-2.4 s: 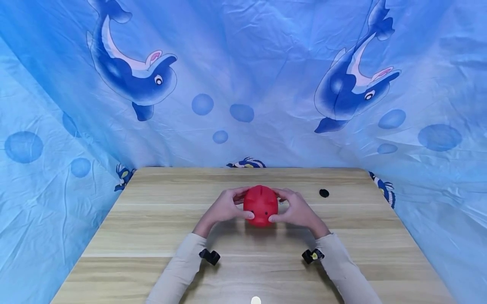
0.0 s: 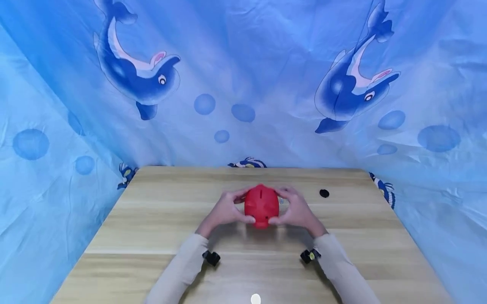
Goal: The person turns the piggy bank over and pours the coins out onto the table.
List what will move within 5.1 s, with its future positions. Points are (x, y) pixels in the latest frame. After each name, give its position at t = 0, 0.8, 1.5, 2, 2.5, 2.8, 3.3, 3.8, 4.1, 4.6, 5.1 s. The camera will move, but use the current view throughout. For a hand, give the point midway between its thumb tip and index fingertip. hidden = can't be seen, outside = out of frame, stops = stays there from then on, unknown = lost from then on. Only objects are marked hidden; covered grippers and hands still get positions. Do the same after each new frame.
red piggy bank: (261, 206) (262, 209) (263, 205) (263, 205) (263, 206) (262, 206) (261, 206) (259, 205) (258, 203) (254, 201) (251, 200)

